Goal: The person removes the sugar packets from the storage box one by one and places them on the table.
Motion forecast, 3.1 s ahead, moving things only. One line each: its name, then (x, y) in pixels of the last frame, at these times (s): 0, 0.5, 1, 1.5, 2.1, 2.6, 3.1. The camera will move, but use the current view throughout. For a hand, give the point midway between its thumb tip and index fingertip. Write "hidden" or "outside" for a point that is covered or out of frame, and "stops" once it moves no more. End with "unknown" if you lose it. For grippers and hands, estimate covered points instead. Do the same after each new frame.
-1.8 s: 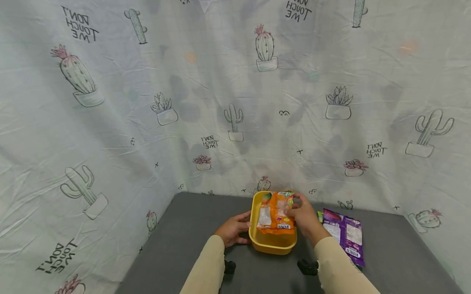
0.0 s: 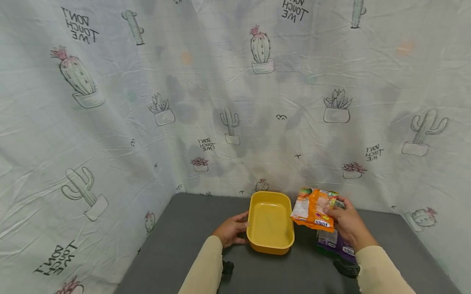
orange candy packet: (315, 209) (329, 214) (339, 224) (340, 229) (341, 230) stops
right hand: (329, 203) (345, 208) (356, 218) (357, 224) (357, 231) (362, 229) (347, 208)

